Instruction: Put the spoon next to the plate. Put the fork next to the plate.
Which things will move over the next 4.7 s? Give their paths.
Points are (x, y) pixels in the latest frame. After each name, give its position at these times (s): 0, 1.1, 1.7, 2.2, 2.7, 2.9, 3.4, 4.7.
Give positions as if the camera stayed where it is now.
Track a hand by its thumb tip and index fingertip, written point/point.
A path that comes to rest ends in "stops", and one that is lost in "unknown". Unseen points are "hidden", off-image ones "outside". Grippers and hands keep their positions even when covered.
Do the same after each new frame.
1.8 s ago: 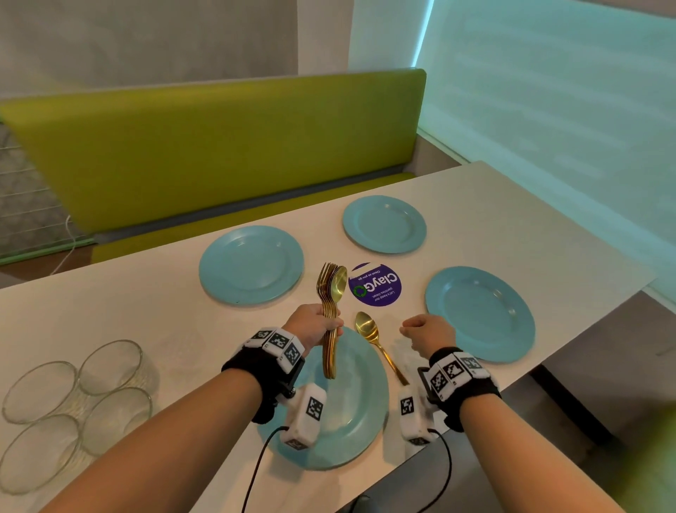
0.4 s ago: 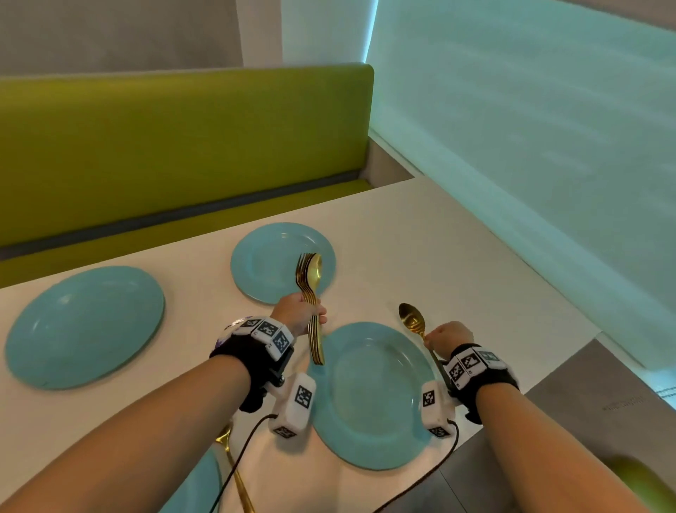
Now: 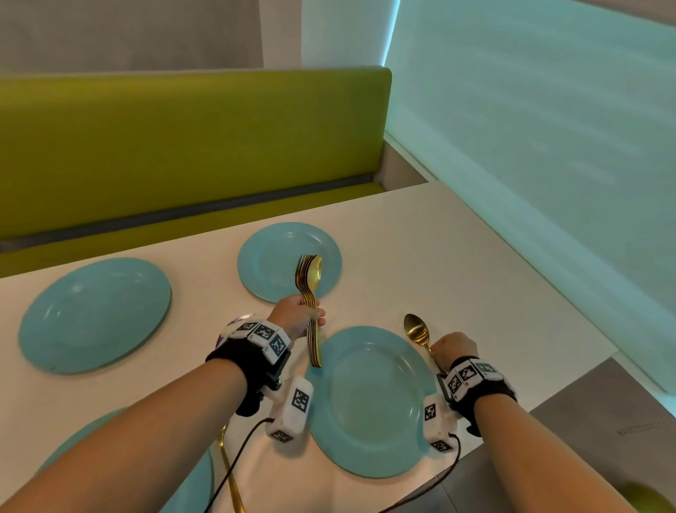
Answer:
bunch of gold forks and spoons: (312, 305) (229, 357) (223, 286) (226, 270) (220, 269) (221, 268) (219, 271) (62, 399)
gold spoon: hidden (252, 368) (299, 289) (354, 247) (343, 246) (341, 244) (340, 242) (343, 250)
left hand: (318, 314)/(319, 305) (247, 389)/(255, 388) (240, 294)/(242, 287) (237, 272)/(238, 267) (228, 263)/(234, 265) (229, 263)/(233, 265) (226, 272)/(229, 268) (86, 432)/(80, 418)
right hand: (439, 346)/(439, 354) (253, 375)/(245, 367) (309, 287)/(306, 289) (355, 249)/(362, 249) (346, 259)/(353, 262) (349, 261)/(354, 261) (342, 249)/(351, 258) (84, 419)/(89, 413)

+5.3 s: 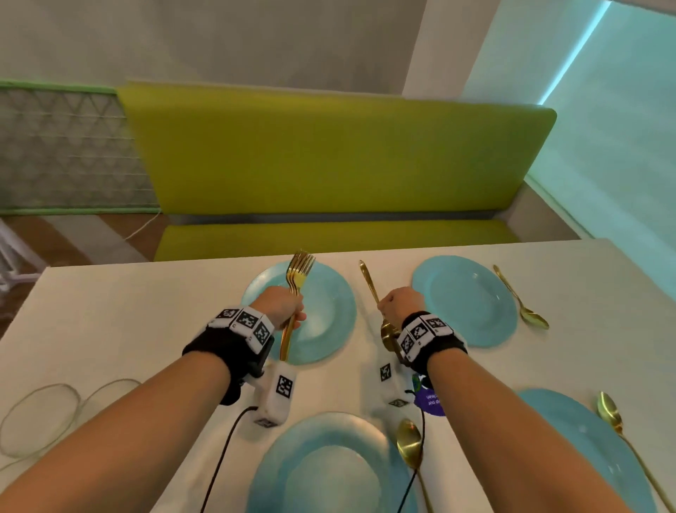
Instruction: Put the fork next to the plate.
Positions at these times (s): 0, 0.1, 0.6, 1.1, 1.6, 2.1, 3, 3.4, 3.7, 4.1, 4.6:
bunch of gold forks and spoons: (293, 299) (295, 299) (301, 299) (302, 300) (314, 299) (305, 292) (318, 299) (319, 300) (298, 306) (225, 317) (142, 294)
gold spoon: (379, 305) (375, 305) (362, 307) stops
gold fork: hidden hidden hidden hidden (329, 309) (392, 300) (410, 299) (408, 292) (407, 303) stops
left hand: (297, 304)/(303, 304) (296, 304)/(304, 301) (304, 311)/(311, 302) (308, 314)/(311, 306) (328, 316)/(321, 301) (320, 271)/(317, 287) (333, 289)/(330, 299) (321, 311)/(328, 306) (308, 323)/(308, 317) (235, 345)/(239, 325) (149, 293)/(159, 299)
right hand: (383, 304)/(383, 306) (378, 305)/(381, 305) (367, 309)/(369, 315) (366, 304)/(369, 311) (335, 305)/(330, 302) (400, 302)/(397, 307) (413, 305)/(423, 308) (392, 293)/(407, 299) (315, 306)/(310, 298) (239, 333)/(238, 332) (235, 327)/(235, 334)

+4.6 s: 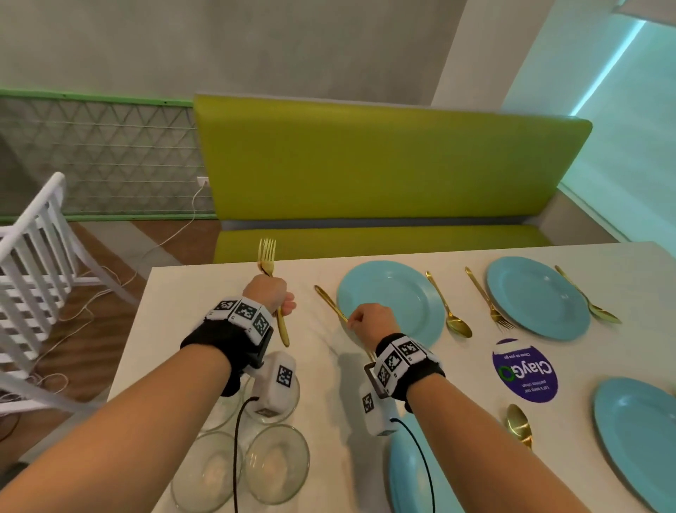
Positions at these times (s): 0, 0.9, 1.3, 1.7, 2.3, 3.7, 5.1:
bunch of gold forks and spoons: (274, 289) (289, 288) (291, 289) (338, 299) hidden hidden hidden
gold fork: (345, 319) (332, 310) (334, 309) (338, 319) stops
gold fork: hidden hidden hidden (353, 293) (519, 426) (632, 483) (618, 474)
gold fork: hidden hidden hidden hidden (467, 387) (494, 422) (519, 430)
left hand: (280, 288)/(288, 294) (292, 292)/(293, 285) (294, 292)/(296, 285) (342, 307)/(346, 297) (490, 396)/(485, 396) (507, 433)/(497, 412) (535, 439)/(520, 420)
right hand: (351, 320)/(349, 327) (332, 313)/(353, 309) (334, 309)/(357, 305) (357, 298)/(359, 285) (507, 409)/(498, 402) (592, 460)/(583, 447) (614, 474)/(604, 473)

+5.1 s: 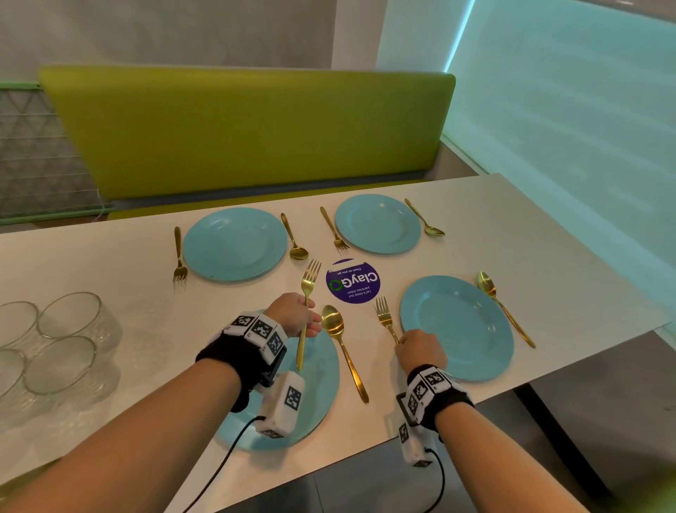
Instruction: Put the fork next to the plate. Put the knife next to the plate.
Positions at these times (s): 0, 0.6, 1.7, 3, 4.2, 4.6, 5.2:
gold fork: (305, 313) (298, 321) (173, 426) (191, 394) (174, 395) stops
bunch of gold knives: (26, 479) (26, 479) (26, 479) (26, 479) (12, 489) (20, 492) (28, 474)
left hand: (313, 316)/(313, 308) (306, 317)/(309, 316) (80, 420)/(66, 426) (69, 427)/(58, 439) outside outside/(2, 473) outside/(21, 465)
right hand: (404, 343)/(402, 347) (401, 340)/(402, 346) (173, 429)/(180, 432) (188, 397)/(215, 396) (117, 480)/(143, 468) (117, 494)/(141, 485) (111, 507)/(135, 497)

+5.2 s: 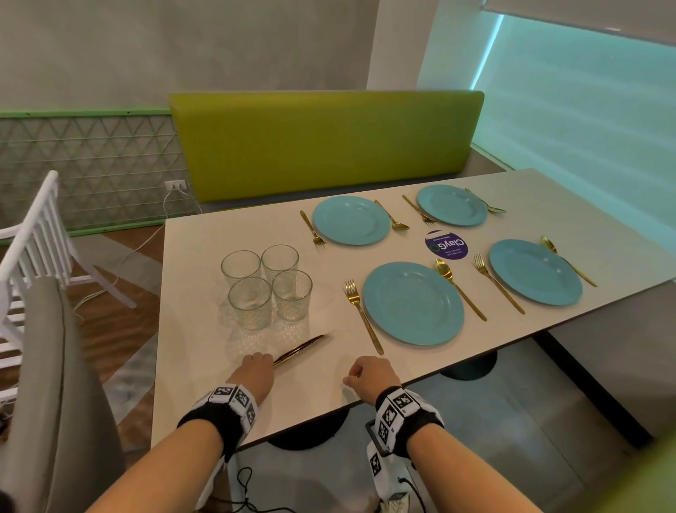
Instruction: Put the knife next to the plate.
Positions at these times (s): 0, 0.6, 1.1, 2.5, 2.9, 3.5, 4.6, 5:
bunch of gold knives: (283, 358) (336, 325) (320, 285) (323, 277) (357, 277) (444, 267) (455, 245) (459, 246)
gold knife: hidden (344, 323) (350, 324) (354, 318) (341, 305) stops
left hand: (259, 366)/(265, 359) (334, 339)/(338, 343) (321, 293)/(323, 297) (325, 285)/(328, 289) (364, 289)/(365, 291) (440, 279)/(452, 284) (452, 248)/(451, 254) (455, 250)/(453, 254)
right hand: (345, 375)/(351, 375) (337, 329)/(339, 340) (351, 326)/(357, 331) (367, 313)/(371, 320) (373, 282)/(374, 294) (439, 280)/(445, 284) (496, 296)/(491, 301) (500, 295)/(496, 300)

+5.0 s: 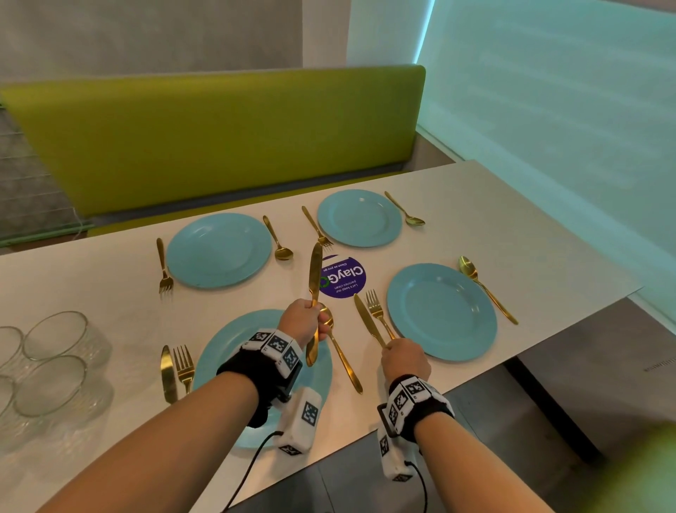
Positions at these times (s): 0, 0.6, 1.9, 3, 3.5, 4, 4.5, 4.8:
gold knife: hidden hidden (295, 264) (303, 225) (304, 224) (311, 235) stops
gold knife: hidden hidden (213, 259) (209, 231) (213, 235) (210, 245) (134, 302) (105, 305)
left hand: (317, 301)/(321, 303) (318, 304)/(324, 308) (214, 260)/(221, 263) (214, 234)/(219, 235) (218, 238)/(222, 241) (206, 258)/(210, 255) (110, 323)/(122, 297) (78, 333)/(93, 290)
right hand: (390, 348)/(388, 352) (389, 342)/(389, 348) (301, 264)/(296, 263) (313, 227)/(315, 234) (314, 225)/(316, 232) (245, 232)/(247, 230) (122, 332)/(114, 334) (88, 332)/(83, 335)

